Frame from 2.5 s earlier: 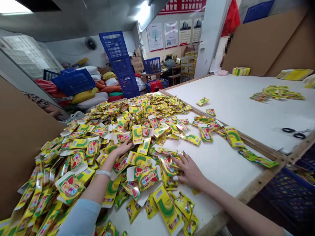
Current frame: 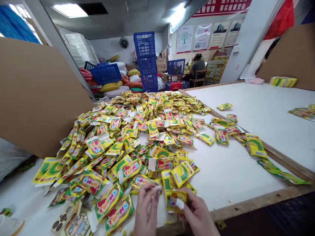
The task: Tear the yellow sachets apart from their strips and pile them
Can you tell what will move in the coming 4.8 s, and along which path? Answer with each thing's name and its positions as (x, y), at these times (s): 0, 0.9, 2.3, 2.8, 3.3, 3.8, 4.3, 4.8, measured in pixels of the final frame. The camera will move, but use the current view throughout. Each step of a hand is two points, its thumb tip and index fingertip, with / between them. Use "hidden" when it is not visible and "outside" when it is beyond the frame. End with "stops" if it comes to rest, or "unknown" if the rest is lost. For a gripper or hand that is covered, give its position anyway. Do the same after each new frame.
yellow watermelon-print carton: (161, 164) hidden (171, 208) (229, 154) (298, 128) stops
small yellow sachets: (176, 200) (162, 211) hidden hidden hidden hidden hidden hidden
small yellow sachets: hidden hidden hidden hidden hidden (191, 162) (164, 171) (181, 172)
right hand: (176, 199)/(173, 194) (164, 214)/(163, 210) (191, 227)/(174, 223) (246, 156)/(242, 154) (205, 165)/(201, 157) (195, 163)/(196, 159) (168, 172)/(172, 173) (185, 180)/(183, 165)

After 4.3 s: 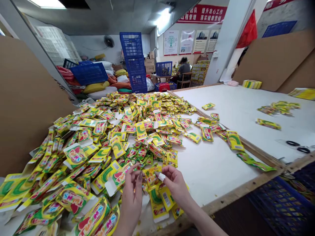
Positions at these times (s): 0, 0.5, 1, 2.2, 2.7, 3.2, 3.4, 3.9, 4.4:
yellow watermelon-print carton: (166, 195) (166, 195) (175, 182) (165, 210) (175, 206) (232, 147) (251, 126) stops
small yellow sachets: (153, 175) (171, 174) (199, 165) (167, 202) hidden hidden hidden hidden hidden
small yellow sachets: hidden hidden hidden hidden hidden hidden hidden (155, 178) (158, 172)
left hand: (143, 177)/(142, 168) (165, 175)/(164, 168) (172, 193)/(169, 176) outside/(172, 228) outside/(189, 199) (142, 158)/(144, 151) (138, 156)/(140, 150) (149, 181)/(152, 173) (158, 179)/(159, 173)
right hand: (157, 176)/(161, 176) (174, 182)/(172, 166) (200, 168)/(202, 162) (182, 202)/(169, 212) (193, 215)/(187, 218) (225, 131)/(224, 127) (183, 157)/(180, 150) (162, 172)/(166, 171) (166, 174)/(169, 175)

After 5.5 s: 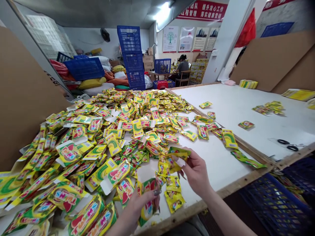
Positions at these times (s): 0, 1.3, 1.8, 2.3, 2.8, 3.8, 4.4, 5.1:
yellow watermelon-print carton: (148, 200) (158, 213) (161, 212) (212, 158) (240, 128) stops
yellow watermelon-print carton: (116, 176) (116, 176) (116, 176) (116, 176) (116, 176) (116, 176) (132, 163) (150, 194)
small yellow sachets: (178, 155) (161, 190) hidden hidden hidden hidden hidden hidden
small yellow sachets: hidden hidden hidden (164, 169) (165, 167) (157, 175) (180, 161) (155, 179)
left hand: (157, 193)/(159, 195) (163, 233)/(174, 216) (170, 232)/(168, 225) (145, 180)/(148, 171) (138, 160)/(142, 153) (138, 178)/(146, 165) (140, 175)/(137, 161) (164, 200)/(160, 186)
right hand: (176, 159)/(175, 157) (173, 190)/(157, 185) (178, 201)/(162, 209) unknown

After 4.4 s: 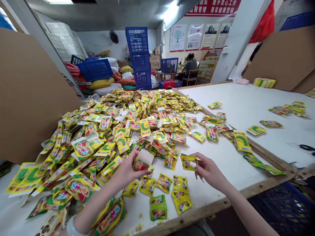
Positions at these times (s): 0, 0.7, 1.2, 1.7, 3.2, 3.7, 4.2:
yellow watermelon-print carton: (143, 161) (161, 192) (164, 193) (175, 194) (230, 135) stops
yellow watermelon-print carton: (110, 170) (110, 170) (110, 170) (110, 170) (110, 170) (110, 170) (131, 163)
small yellow sachets: (189, 162) (166, 178) (166, 177) hidden hidden hidden hidden
small yellow sachets: hidden hidden hidden hidden (149, 168) (154, 173) (164, 172)
left hand: (148, 173)/(146, 159) (172, 199)/(168, 186) (176, 204)/(172, 186) (177, 201)/(172, 172) (150, 172)/(151, 166) (151, 172)/(154, 169) (131, 168)/(130, 157)
right hand: (192, 164)/(188, 160) (176, 177)/(169, 183) (177, 179)/(168, 178) (195, 174)/(193, 175) (159, 171)/(155, 163) (154, 180)/(151, 174) (161, 178)/(159, 172)

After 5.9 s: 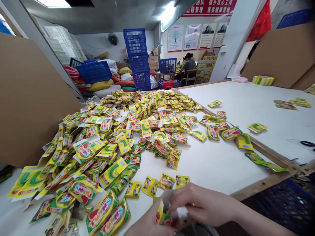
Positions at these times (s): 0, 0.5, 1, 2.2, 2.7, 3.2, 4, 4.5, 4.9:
yellow watermelon-print carton: (165, 211) (234, 133) (258, 134) stops
yellow watermelon-print carton: hidden hidden hidden hidden (153, 156) (149, 158) (144, 161) (148, 175) (149, 178)
small green sachet: (162, 208) (162, 208) (160, 200) (177, 167) hidden hidden (175, 164) (151, 154) (155, 166)
right hand: (185, 210)/(170, 224) (241, 136)/(238, 132) (166, 196)/(162, 194) (177, 169)/(173, 159) (161, 189)/(156, 189) (159, 188)/(156, 182) (177, 166)/(173, 163) (159, 156)/(154, 155) (164, 166)/(156, 168)

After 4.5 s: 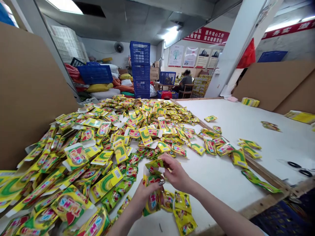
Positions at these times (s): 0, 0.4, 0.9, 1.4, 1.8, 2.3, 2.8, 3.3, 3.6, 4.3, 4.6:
yellow watermelon-print carton: (153, 190) (153, 193) (167, 192) (225, 150) stops
yellow watermelon-print carton: hidden hidden hidden hidden hidden hidden hidden (161, 167) (162, 172) (161, 173) (160, 173)
small green sachet: (155, 166) (159, 179) hidden hidden hidden hidden hidden hidden hidden hidden hidden
small yellow sachets: hidden hidden hidden (171, 174) (174, 172) (160, 164) (177, 172) (176, 180) (181, 179) (174, 175) (175, 175)
left hand: (164, 182)/(163, 180) (167, 195)/(164, 197) (173, 209)/(172, 178) (158, 173)/(158, 165) (158, 163)/(160, 167) (161, 165)/(160, 167) (155, 164)/(159, 159) (164, 184)/(161, 158) (174, 194)/(176, 188) (177, 198)/(175, 190) (180, 205)/(179, 195)
right hand: (162, 169)/(158, 167) (167, 180)/(158, 181) (188, 186)/(180, 187) (185, 171)/(180, 161) (179, 165)/(174, 165) (160, 165)/(158, 162) (190, 150)/(193, 152) (185, 183)/(173, 178) (187, 181)/(177, 177) (183, 176)/(172, 175) (186, 182)/(181, 188)

